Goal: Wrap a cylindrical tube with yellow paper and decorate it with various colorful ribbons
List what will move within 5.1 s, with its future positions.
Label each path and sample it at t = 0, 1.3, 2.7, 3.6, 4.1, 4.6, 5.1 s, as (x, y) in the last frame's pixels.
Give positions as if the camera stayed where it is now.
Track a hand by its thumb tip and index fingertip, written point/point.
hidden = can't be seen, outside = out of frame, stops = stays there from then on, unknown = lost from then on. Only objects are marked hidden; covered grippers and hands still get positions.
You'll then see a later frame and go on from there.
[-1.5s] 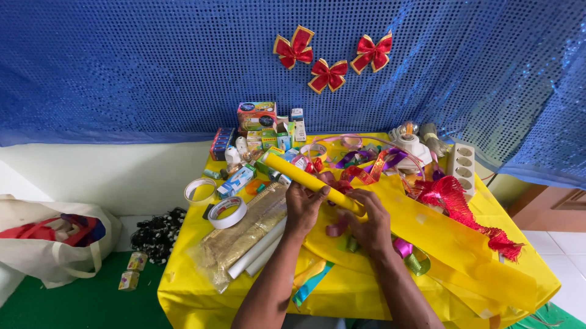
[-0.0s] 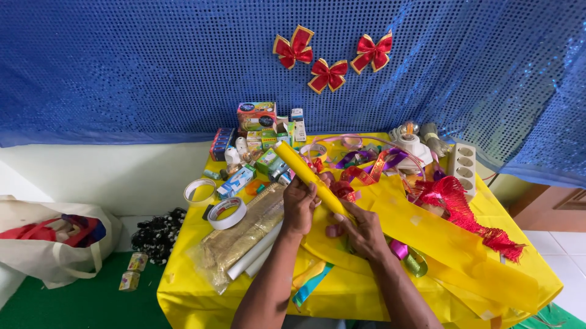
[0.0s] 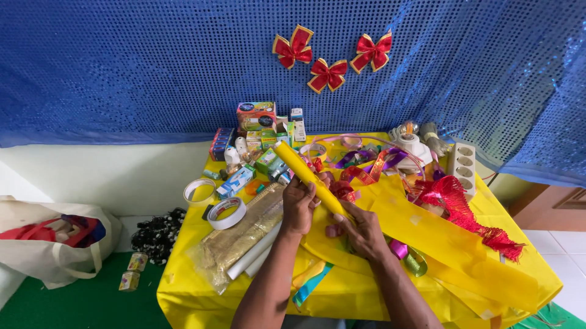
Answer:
yellow paper-wrapped tube: (314, 183) (311, 181) (305, 178) (305, 184) (312, 174) (309, 177) (301, 190)
left hand: (315, 183)/(313, 170) (312, 179)/(302, 172) (316, 185)/(312, 171) (313, 188)/(313, 180) (327, 192)/(323, 173) (320, 184)/(314, 173) (277, 173)/(285, 163)

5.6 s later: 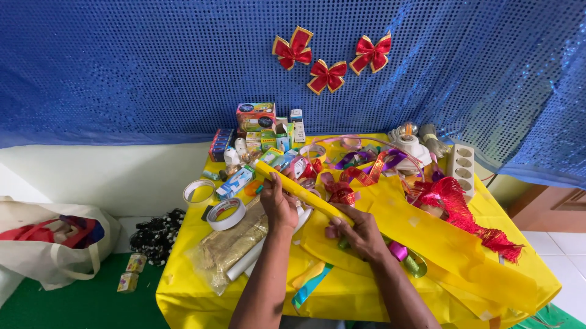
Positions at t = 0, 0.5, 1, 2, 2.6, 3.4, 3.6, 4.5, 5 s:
yellow paper-wrapped tube: (303, 194) (304, 186) (298, 181) (305, 176) (310, 174) (324, 169) (327, 171) (331, 179) (332, 181)
left hand: (272, 173)/(277, 167) (286, 173)/(283, 165) (294, 176)/(283, 166) (312, 182)/(296, 168) (327, 190)/(312, 168) (335, 196)/(323, 171) (336, 198)/(327, 172) (341, 200)/(332, 179) (340, 197)/(336, 181)
right hand: (335, 219)/(328, 205) (343, 213)/(339, 198) (343, 212)/(345, 195) (343, 210)/(342, 199) (341, 214)/(336, 205) (333, 223)/(331, 209) (337, 218)/(331, 212) (330, 223)/(328, 217) (332, 223)/(330, 218)

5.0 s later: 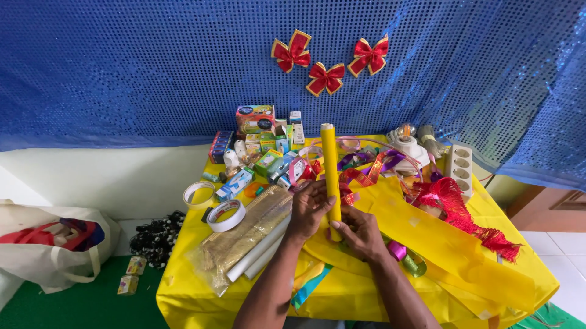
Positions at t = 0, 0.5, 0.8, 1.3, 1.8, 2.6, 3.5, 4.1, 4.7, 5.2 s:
yellow paper-wrapped tube: (331, 182) (333, 184) (334, 187) (347, 198) (344, 199) (341, 198) (330, 186) (347, 200) (318, 181) (305, 179)
left hand: (339, 197)/(335, 182) (338, 196)/(337, 185) (339, 198)/(337, 188) (355, 212)/(348, 199) (350, 206)/(346, 198) (341, 202)/(341, 198) (333, 194)/(330, 184) (352, 211)/(350, 200) (321, 189)/(319, 181) (313, 185)/(308, 173)
right hand: (332, 224)/(329, 219) (335, 222)/(334, 221) (333, 223)/(332, 223) (351, 205)/(343, 205) (356, 204)/(350, 207) (357, 203)/(350, 208) (341, 214)/(337, 209) (357, 204)/(351, 207) (356, 206)/(347, 210) (341, 213)/(341, 206)

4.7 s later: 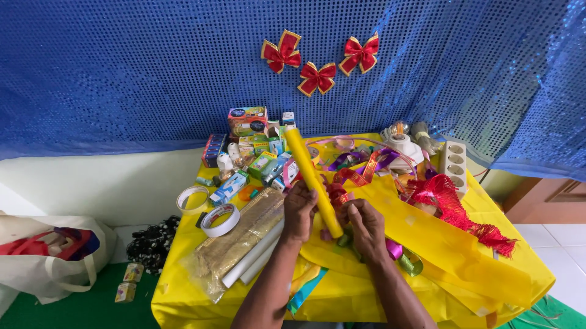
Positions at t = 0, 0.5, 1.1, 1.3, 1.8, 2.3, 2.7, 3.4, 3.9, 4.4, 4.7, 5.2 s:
yellow paper-wrapped tube: (313, 182) (299, 180) (299, 181) (296, 185) (296, 183) (300, 178) (309, 173) (322, 173) (326, 172) (327, 174) (327, 175) (311, 170)
left hand: (316, 190)/(314, 182) (308, 186)/(302, 175) (311, 191)/(306, 178) (311, 191)/(306, 181) (319, 193)/(316, 176) (320, 193)/(317, 173) (324, 194)/(320, 176) (334, 201)/(329, 178) (336, 202)/(332, 182) (336, 200)/(330, 185) (337, 201)/(331, 185) (322, 192)/(318, 177)
right hand: (351, 206)/(343, 210) (336, 214)/(336, 206) (335, 216)/(332, 207) (340, 213)/(334, 207) (342, 209)/(333, 203) (338, 212)/(332, 207) (343, 210)/(335, 207) (342, 211)/(332, 209) (338, 215)/(332, 216) (338, 216)/(331, 215) (335, 217)/(331, 215) (344, 212)/(336, 208)

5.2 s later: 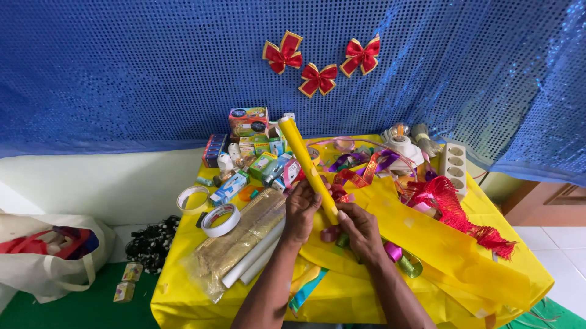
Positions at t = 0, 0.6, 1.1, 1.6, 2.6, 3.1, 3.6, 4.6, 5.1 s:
yellow paper-wrapped tube: (310, 171) (312, 169) (314, 172) (315, 170) (293, 172) (305, 170) (300, 166) (293, 176) (288, 180)
yellow paper sheet: (429, 235) (429, 235) (429, 235) (429, 235) (429, 235) (416, 231) (421, 218) (429, 245) (429, 245)
left hand: (322, 193)/(318, 178) (330, 197)/(322, 174) (331, 199)/(325, 183) (332, 200)/(329, 184) (308, 190)/(306, 180) (313, 190)/(317, 178) (308, 188)/(313, 176) (311, 192)/(311, 187) (299, 184)/(305, 179)
right hand: (344, 212)/(336, 209) (335, 216)/(333, 209) (336, 216)/(332, 210) (338, 216)/(332, 214) (380, 189)/(367, 185) (418, 224)/(425, 208) (441, 205)/(440, 202) (331, 228)/(335, 211) (333, 237)/(331, 224)

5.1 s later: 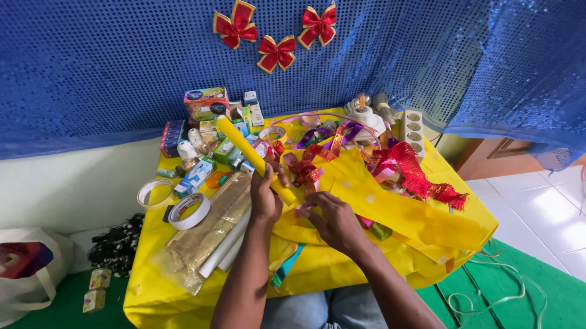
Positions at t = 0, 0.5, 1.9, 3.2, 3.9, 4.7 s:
yellow paper-wrapped tube: (256, 161) (247, 161) (253, 157) (238, 157) (264, 158) (267, 157)
yellow paper sheet: (394, 203) (394, 203) (378, 208) (361, 205) (352, 201) (352, 201)
olive green ribbon: (379, 230) (342, 217) hidden (302, 239) stops
red mesh fringed ribbon: (411, 170) (411, 170) (411, 170) (411, 170) (411, 164) (408, 156)
left hand: (268, 164)/(274, 158) (258, 164)/(266, 158) (269, 167)/(274, 160) (270, 166)/(264, 164) (283, 171)/(284, 162) (285, 172)/(285, 163)
right hand: (307, 212)/(304, 200) (362, 208)/(360, 199) (366, 209)/(375, 188) (342, 198)/(342, 191) (380, 176)/(378, 172) (386, 180)/(381, 171)

